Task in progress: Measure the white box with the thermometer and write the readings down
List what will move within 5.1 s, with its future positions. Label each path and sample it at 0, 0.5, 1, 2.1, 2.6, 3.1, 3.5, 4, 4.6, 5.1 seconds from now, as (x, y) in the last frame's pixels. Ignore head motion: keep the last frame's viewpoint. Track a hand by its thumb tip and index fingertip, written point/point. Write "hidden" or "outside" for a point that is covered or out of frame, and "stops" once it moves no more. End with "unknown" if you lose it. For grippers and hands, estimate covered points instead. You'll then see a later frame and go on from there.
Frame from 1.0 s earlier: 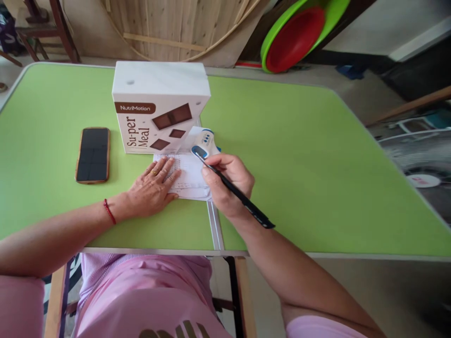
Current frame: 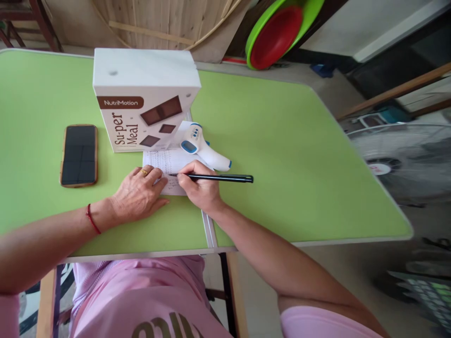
black pen: (212, 177) (207, 179) (209, 178) (210, 178) (210, 177) (213, 176) (215, 175) (213, 176) (218, 176) (190, 180)
left hand: (166, 200)/(162, 182) (167, 200)/(161, 181) (167, 200)/(161, 182) (166, 200)/(161, 183) (167, 201)/(161, 182) (166, 200)/(161, 183) (167, 201)/(161, 183) (167, 200)/(161, 182) (166, 200)/(161, 183) (157, 175)/(149, 162)
right hand: (179, 174)/(181, 179) (176, 175)/(178, 180) (176, 175)/(178, 181) (178, 174)/(181, 179) (178, 174)/(181, 181) (182, 173)/(184, 180) (183, 174)/(186, 181) (180, 173)/(183, 179) (184, 171)/(185, 176) (181, 167)/(169, 160)

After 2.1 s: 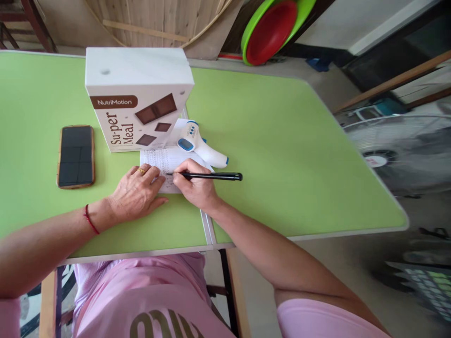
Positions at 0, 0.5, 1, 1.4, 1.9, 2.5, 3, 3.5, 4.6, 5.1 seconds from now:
white NutriMotion Su-per Meal box: (137, 102) (137, 102) (137, 102) (137, 102) (137, 102) (137, 102) (137, 102) hidden (144, 113) (145, 112)
white and blue infrared thermometer: (199, 146) (199, 146) (199, 146) (199, 146) (199, 146) (199, 146) (199, 146) (191, 142) (164, 174) (167, 171)
black pen: (205, 176) (206, 175) (208, 174) (210, 173) (208, 174) (213, 173) (187, 179) (128, 194) stops
left hand: (164, 199)/(159, 182) (165, 199)/(159, 181) (165, 199)/(159, 182) (165, 199)/(159, 182) (165, 199)/(159, 182) (164, 199)/(159, 182) (154, 175)/(146, 162) unknown
right hand: (175, 172)/(178, 178) (176, 173)/(179, 179) (179, 172)/(181, 178) (180, 172)/(183, 179) (177, 172)/(180, 178) (181, 169)/(183, 174) (178, 166)/(166, 159) (191, 151)/(199, 133) (159, 188)/(157, 186) (163, 184)/(157, 184)

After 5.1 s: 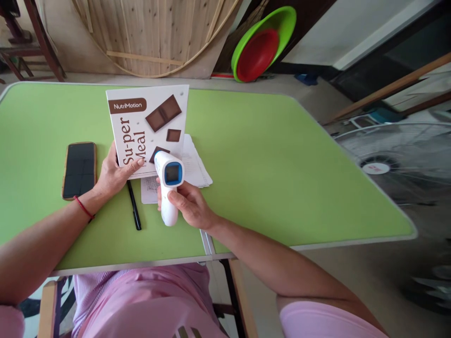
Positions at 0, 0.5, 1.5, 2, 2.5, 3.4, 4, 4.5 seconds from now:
white NutriMotion Su-per Meal box: (148, 130) (148, 129) (148, 131) (146, 119) stops
white and blue infrared thermometer: (170, 182) (170, 182) (170, 183) (205, 149) (198, 155) (204, 165) stops
black pen: (134, 204) (134, 204) (134, 204) (134, 204) (134, 204) (146, 197) (206, 180) (207, 191)
left hand: (146, 160)/(135, 146) (146, 160)/(134, 145) (145, 161)/(134, 150) (138, 156)/(121, 133) unknown
right hand: (167, 194)/(160, 194) (166, 195)/(160, 193) (166, 198)/(162, 194) (200, 160)/(206, 151) (199, 167)/(203, 162) (185, 170)/(181, 164) (184, 174)/(171, 178) (172, 183)/(178, 186)

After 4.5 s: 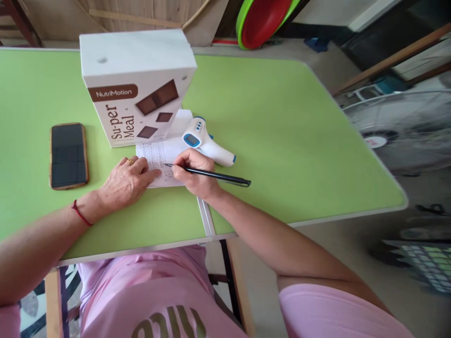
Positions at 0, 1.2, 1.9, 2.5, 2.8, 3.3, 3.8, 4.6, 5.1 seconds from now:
black pen: (209, 174) (208, 172) (207, 172) (207, 172) (211, 170) (210, 170) (210, 169) (211, 168) (201, 168)
right hand: (170, 167)/(177, 169) (167, 167)/(177, 173) (166, 167)/(177, 173) (167, 167)/(178, 173) (173, 166)/(182, 171) (171, 167)/(180, 172) (173, 166)/(180, 171) (171, 164)/(180, 170) (179, 155)/(173, 153)

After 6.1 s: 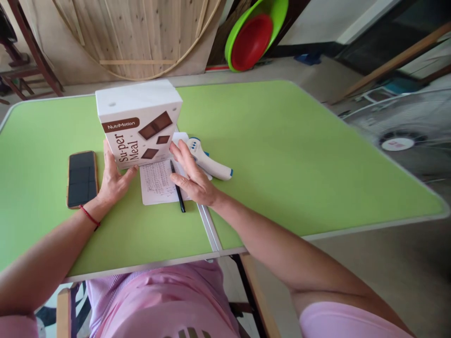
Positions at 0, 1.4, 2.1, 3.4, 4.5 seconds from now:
white NutriMotion Su-per Meal box: (139, 125) (137, 137) (137, 137) (142, 137) (142, 138)
white and blue infrared thermometer: (206, 162) (197, 155) (177, 182) (170, 187) (169, 186)
left hand: (137, 167)/(117, 136) (140, 168)/(117, 143) (141, 168)/(118, 144) stops
right hand: (170, 177)/(176, 139) (198, 167)/(202, 161) (174, 203)/(171, 199) (163, 202)/(163, 197) (164, 201)/(162, 198)

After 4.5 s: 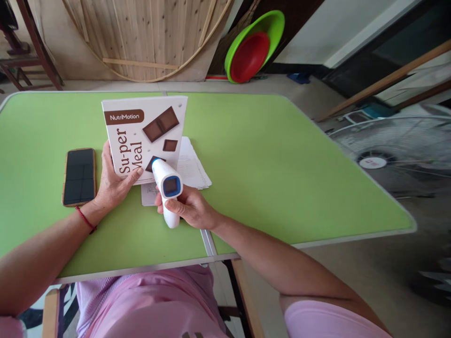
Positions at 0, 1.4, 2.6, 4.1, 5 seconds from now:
white NutriMotion Su-per Meal box: (145, 139) (144, 139) (139, 132) stops
white and blue infrared thermometer: (169, 190) (171, 191) (198, 157) (201, 159) (201, 159)
black pen: (177, 192) (177, 192) (177, 192) (199, 187) (208, 181)
left hand: (144, 172)/(123, 144) (140, 168)/(121, 145) (132, 163)/(112, 134) (158, 205)/(161, 197) (158, 206)/(162, 197)
right hand: (163, 204)/(161, 201) (164, 204)/(161, 201) (195, 167)/(203, 154) (192, 175)/(180, 174) (177, 184)/(175, 184)

